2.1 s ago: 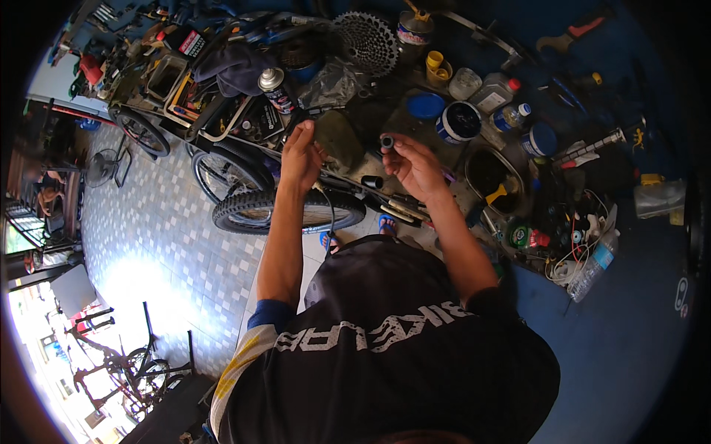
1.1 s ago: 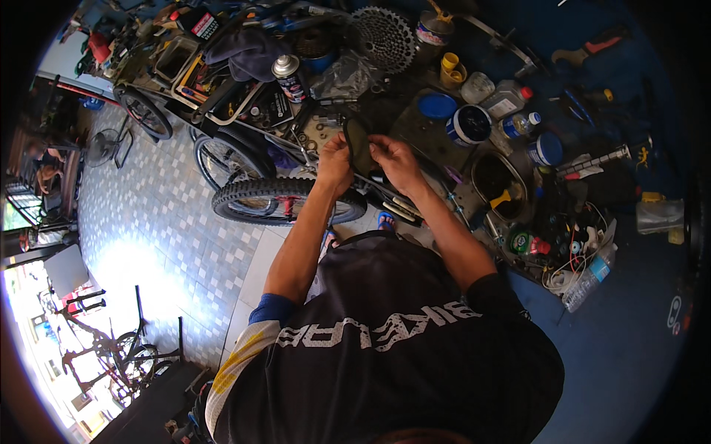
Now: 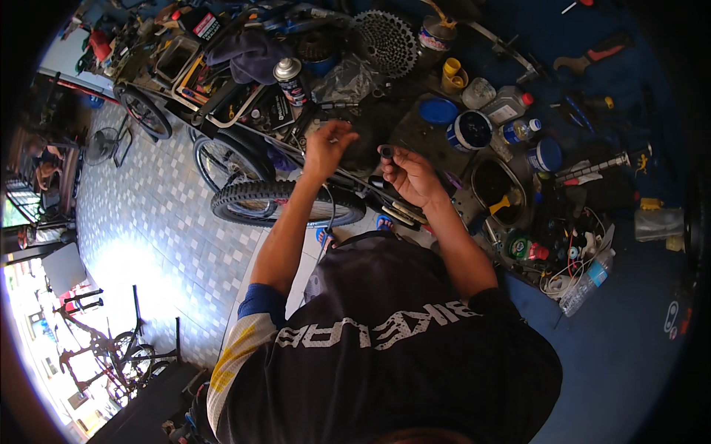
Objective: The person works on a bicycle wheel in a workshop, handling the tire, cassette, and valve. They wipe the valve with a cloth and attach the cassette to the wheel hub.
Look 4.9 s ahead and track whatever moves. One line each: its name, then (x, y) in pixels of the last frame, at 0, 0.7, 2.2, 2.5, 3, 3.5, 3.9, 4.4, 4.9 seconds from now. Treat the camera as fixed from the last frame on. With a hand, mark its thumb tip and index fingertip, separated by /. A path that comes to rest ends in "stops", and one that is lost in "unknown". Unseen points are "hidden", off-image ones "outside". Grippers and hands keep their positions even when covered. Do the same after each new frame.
small black cylindrical hub part: (386, 152) (310, 162) (196, 201) (209, 186) (256, 145) (270, 139) (283, 134) (258, 151) (325, 164)
purple-grey cloth: (249, 54) (249, 54) (274, 104) (298, 137) (327, 141) (349, 138) (344, 142) (253, 47) (249, 69)
left hand: (351, 137)/(347, 128) (312, 170)/(301, 154) (210, 206)/(189, 207) (220, 198)/(198, 195) (262, 159)/(243, 141) (277, 149)/(258, 128) (288, 144)/(271, 124) (267, 157)/(255, 144) (330, 168)/(320, 153)
right hand: (396, 151)/(381, 148) (314, 159)/(308, 164) (273, 54)/(244, 53) (296, 94)/(267, 94) (327, 100)/(294, 99) (350, 105)/(325, 91) (343, 118)/(317, 97) outside (370, 151)/(380, 146)

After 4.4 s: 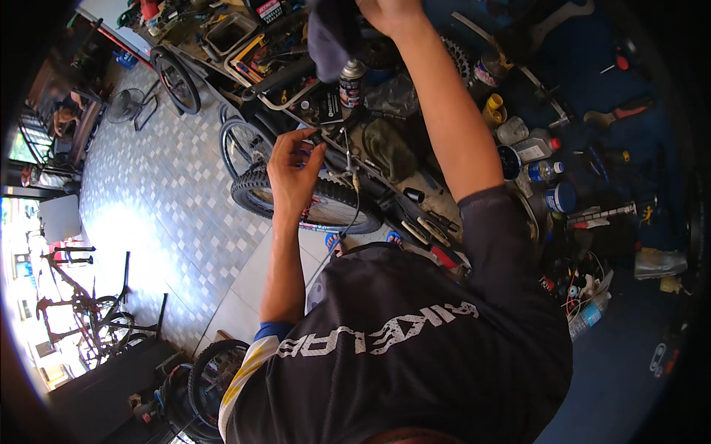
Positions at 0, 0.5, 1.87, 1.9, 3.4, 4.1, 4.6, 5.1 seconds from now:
small black cylindrical hub part: (314, 139) (367, 168) (393, 163) (393, 163) (387, 153) (261, 183) (233, 152) (245, 155)
purple-grey cloth: (331, 39) (317, 58) (317, 58) (317, 58) (317, 58) (302, 58) (254, 85) (252, 174)
olive green rag: (388, 149) (388, 149) (401, 177) (400, 175) (408, 157) (362, 160) (362, 160) hidden
left hand: (322, 146)/(313, 131) (370, 172)/(365, 156) (389, 172)/(391, 156) (389, 172)/(391, 156) (386, 162)/(388, 145) (266, 191)/(255, 178) (243, 157)/(227, 145) (245, 182)/(238, 152)
right hand: outside (407, 165)/(416, 162) (398, 164)/(394, 165) (398, 164)/(395, 166) (419, 157)/(431, 149) (320, 57)/(321, 54) (279, 49)/(258, 44) (250, 171)/(242, 170)

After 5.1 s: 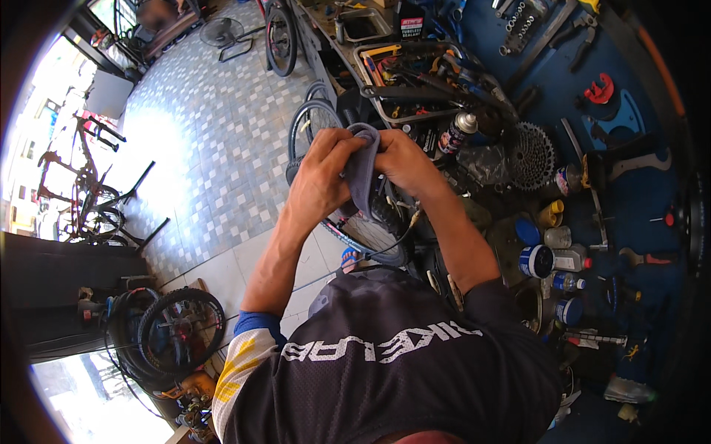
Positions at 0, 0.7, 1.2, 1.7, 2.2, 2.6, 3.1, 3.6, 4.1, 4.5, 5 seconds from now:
small black cylindrical hub part: (362, 147) (387, 167) (384, 144) (374, 166) (389, 168) (389, 172) (392, 177) (396, 183) (404, 168) (392, 166) (394, 165)
purple-grey cloth: (362, 166) (389, 191) (416, 161) (390, 186) (405, 185) (406, 183) (399, 172) (410, 183) (419, 182) (423, 177) (406, 171)
left hand: (349, 169)/(362, 141) (385, 178)/(389, 156) (378, 154)/(385, 130) (378, 176)/(392, 152) (388, 180)/(394, 158) (385, 184)/(393, 161) (373, 183)/(398, 157) (396, 194)/(401, 171) (404, 186)/(415, 150) (386, 176)/(392, 154) (392, 179)/(396, 164)
right hand: (356, 162)/(348, 158) (392, 163)/(378, 153) (438, 146)/(419, 127) (395, 171)/(384, 164) (416, 158)/(404, 150) (402, 171)/(391, 160) (396, 168)/(392, 155) (413, 170)/(403, 156) (426, 175)/(417, 152) (428, 180)/(427, 155) (412, 165)/(407, 146)

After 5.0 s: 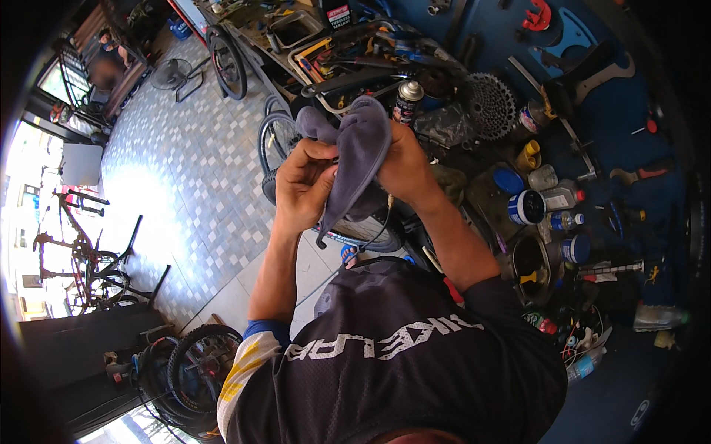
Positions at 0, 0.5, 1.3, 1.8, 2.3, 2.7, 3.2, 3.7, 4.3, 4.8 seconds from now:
small black cylindrical hub part: (333, 153) (335, 151) (324, 155) (323, 156) (317, 159) (333, 159) (397, 188) (423, 192) (418, 185) (425, 174)
purple-grey cloth: (357, 155) (362, 168) (381, 183) (392, 171) (391, 171) (351, 35) (350, 50) stops
left hand: (336, 167)/(335, 151) (325, 157)/(333, 143) (322, 166)/(311, 148) (323, 169)/(310, 150) (320, 170)/(314, 150) (338, 169)/(330, 150) (393, 197)/(397, 180) (419, 200)/(424, 183) (415, 190)/(418, 178) (419, 176)/(426, 163)
right hand: (353, 147)/(343, 131) (385, 178)/(358, 161) (419, 147)/(376, 138) (391, 172)/(399, 150) (371, 122)/(378, 108) (386, 37)/(395, 23) (543, 187)/(555, 176) (505, 219)/(529, 204) (510, 217)/(532, 204) (459, 215)/(446, 183)

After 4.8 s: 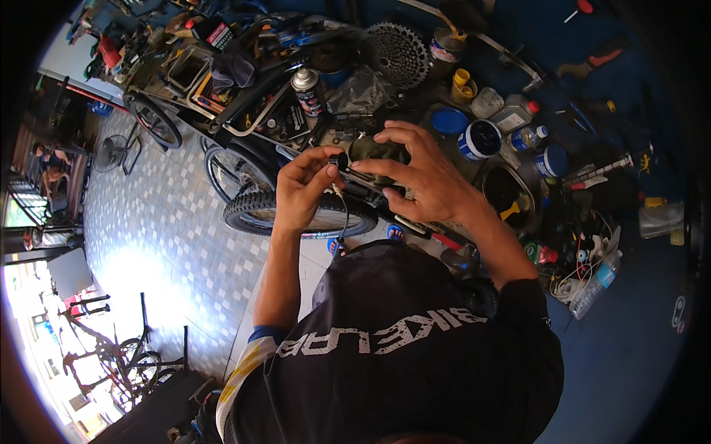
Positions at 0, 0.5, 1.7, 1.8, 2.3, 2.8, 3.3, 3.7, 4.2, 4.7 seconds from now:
small black cylindrical hub part: (340, 162) (332, 163) (326, 161) (328, 162) (329, 163) (330, 166) (315, 148) (317, 148) (321, 153) (319, 154)
left hand: (334, 168)/(337, 150) (326, 170)/(330, 152) (319, 168)/(323, 150) (322, 168)/(326, 150) (327, 171)/(329, 150) (327, 172)/(329, 149) (300, 140)/(320, 148) (300, 142)/(317, 154) (306, 144)/(322, 159) (315, 159)/(318, 144)
right hand: (392, 189)/(358, 167) (380, 183)/(346, 170) (383, 187)/(346, 169) (383, 183)/(346, 170) (375, 184)/(340, 166) (380, 194)/(339, 170) (370, 183)/(340, 144) (367, 173)/(326, 155) (366, 164)/(324, 159) (355, 192)/(327, 157)

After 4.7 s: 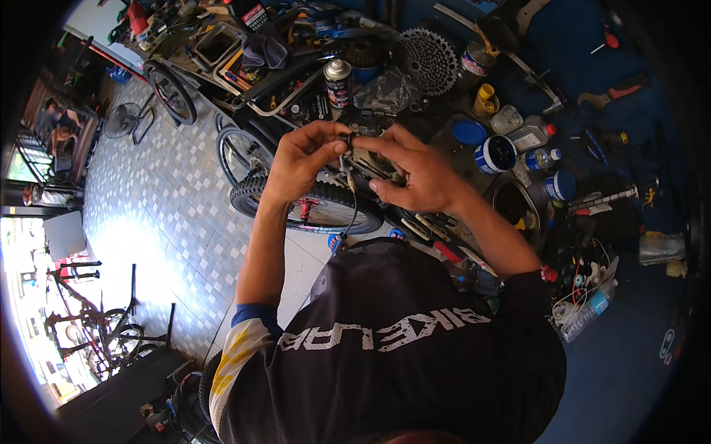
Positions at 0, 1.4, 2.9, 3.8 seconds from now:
small black cylindrical hub part: (348, 141) (337, 142) (276, 196) (315, 215)
left hand: (343, 144)/(348, 131) (341, 151)/(334, 138) (275, 204)/(273, 194) (311, 214)/(316, 212)
right hand: (378, 183)/(357, 144) (346, 201)/(349, 138) (411, 181)/(414, 172) (317, 224)/(313, 207)

